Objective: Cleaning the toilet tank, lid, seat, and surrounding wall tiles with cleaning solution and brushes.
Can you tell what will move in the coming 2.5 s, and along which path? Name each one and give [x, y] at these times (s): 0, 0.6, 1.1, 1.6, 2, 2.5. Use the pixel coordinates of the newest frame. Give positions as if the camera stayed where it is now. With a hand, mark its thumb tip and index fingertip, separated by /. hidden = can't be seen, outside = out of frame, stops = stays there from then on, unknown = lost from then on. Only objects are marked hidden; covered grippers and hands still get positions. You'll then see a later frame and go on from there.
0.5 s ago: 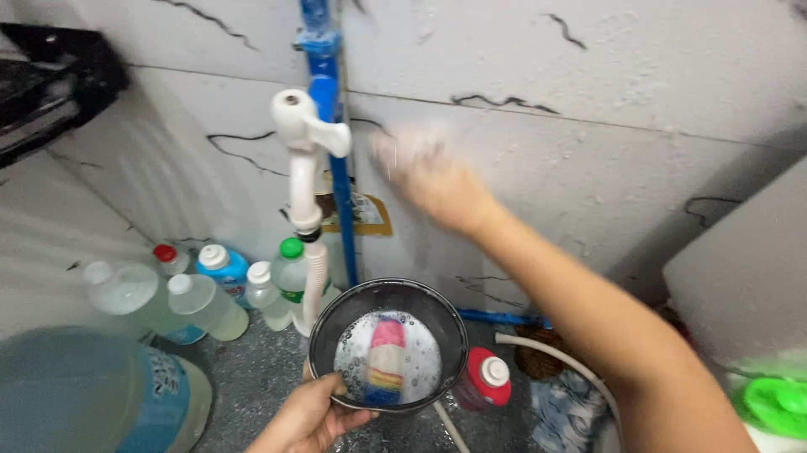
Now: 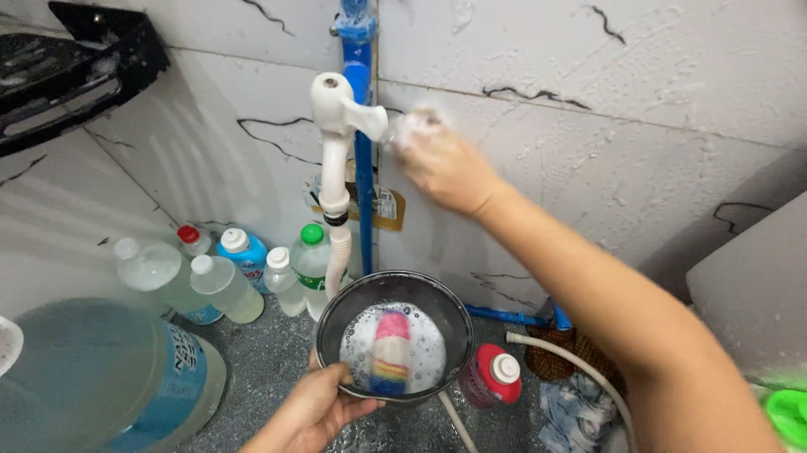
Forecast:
black bowl with suds and rainbow sponge: [393, 336] [390, 333] [376, 363] [413, 348] [417, 345] [439, 316]
soapy white scrubbing pad: [414, 128] [424, 142] [456, 265] [598, 139] [553, 287] [636, 267]
left hand: [351, 372]/[336, 345] [345, 374]/[346, 351] [334, 405]/[314, 364] [368, 387]/[368, 367] [379, 383]/[370, 362] [398, 357]/[402, 352]
right hand: [407, 170]/[392, 153] [423, 177]/[404, 148] [468, 278]/[442, 263] [574, 153]/[566, 153] [549, 293]/[546, 285] [633, 268]/[646, 262]

